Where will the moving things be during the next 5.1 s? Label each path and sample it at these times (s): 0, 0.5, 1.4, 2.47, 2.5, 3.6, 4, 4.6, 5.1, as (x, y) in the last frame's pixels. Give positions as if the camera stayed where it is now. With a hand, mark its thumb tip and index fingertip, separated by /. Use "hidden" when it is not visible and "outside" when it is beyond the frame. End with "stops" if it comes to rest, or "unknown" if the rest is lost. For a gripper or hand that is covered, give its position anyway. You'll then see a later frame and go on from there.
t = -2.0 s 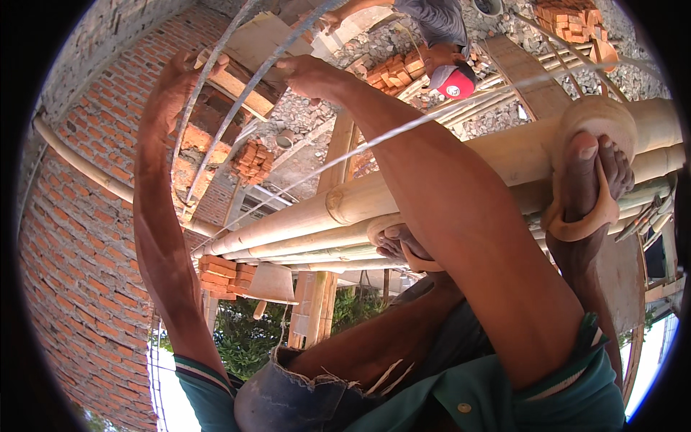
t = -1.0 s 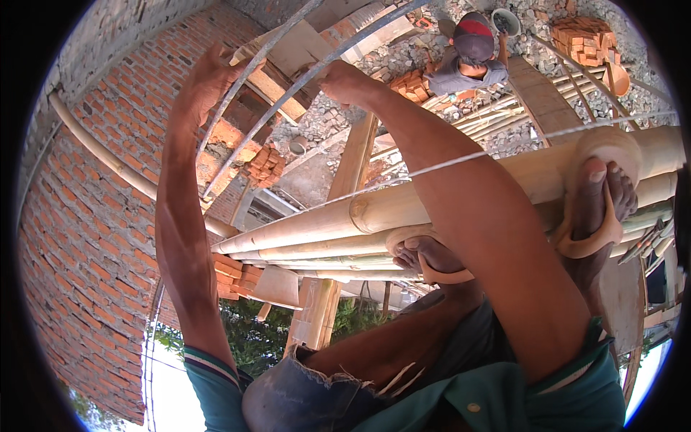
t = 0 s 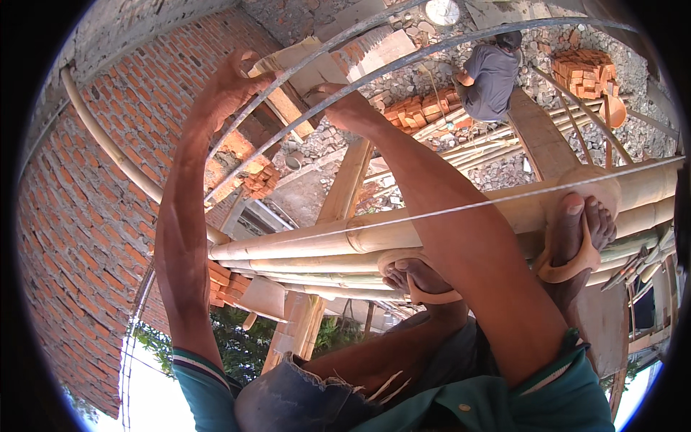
left hand: (278, 80)/(254, 60) (278, 81)/(257, 60) (276, 80)/(259, 64) (262, 89)/(251, 68) (262, 88)/(251, 68) (278, 82)/(261, 64) (288, 83)/(270, 61) (295, 81)/(280, 53) (293, 78)/(275, 54)
right hand: (317, 100)/(316, 95) (324, 106)/(317, 106) (324, 110)/(313, 92) (312, 119)/(311, 98) (312, 119)/(311, 97) (324, 113)/(312, 93) (333, 106)/(321, 86) (321, 99)/(326, 86) (332, 105)/(325, 84)

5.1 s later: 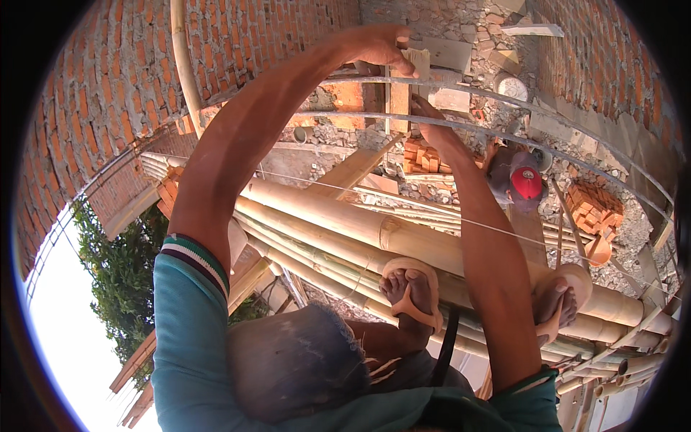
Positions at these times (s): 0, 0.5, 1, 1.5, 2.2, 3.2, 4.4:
left hand: (414, 78)/(406, 47) (411, 78)/(409, 47) (409, 79)/(404, 49) (408, 79)/(401, 51) (401, 73)/(399, 47) (398, 73)/(389, 39) (407, 75)/(394, 48)
right hand: (414, 116)/(415, 96) (405, 109)/(412, 94) (407, 115)/(404, 92) (408, 117)/(398, 102) (408, 108)/(406, 93) (415, 123)/(415, 122) (409, 181)/(416, 185)

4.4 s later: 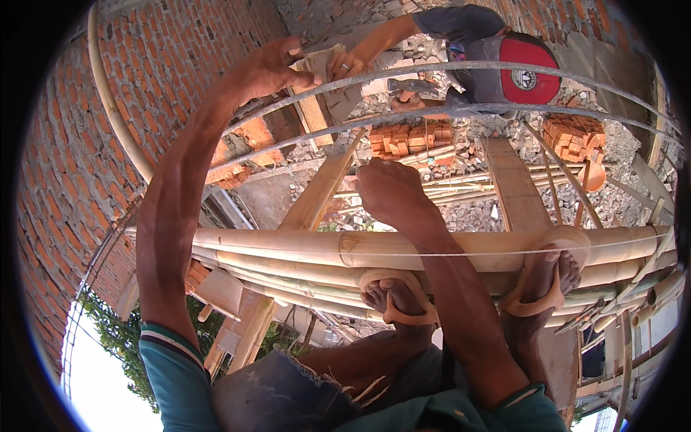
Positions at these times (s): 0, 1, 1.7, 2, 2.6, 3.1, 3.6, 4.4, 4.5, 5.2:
right hand: (358, 188)/(367, 188) (356, 190)/(358, 188) (356, 192)/(358, 193) (349, 172)/(357, 164) (338, 165)/(345, 126) (340, 168)/(342, 124) (338, 174)/(339, 124) (353, 135)/(348, 117) (346, 128)/(347, 114) (337, 145)/(340, 127)

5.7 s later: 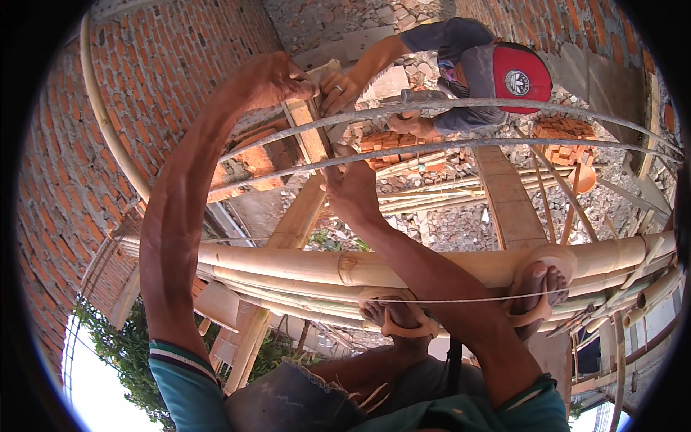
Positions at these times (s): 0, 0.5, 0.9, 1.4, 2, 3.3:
right hand: (324, 164)/(331, 150) (326, 161)/(330, 158) (328, 165)/(330, 160) (326, 162)/(329, 156) (328, 161)/(327, 162) (325, 162)/(327, 164)

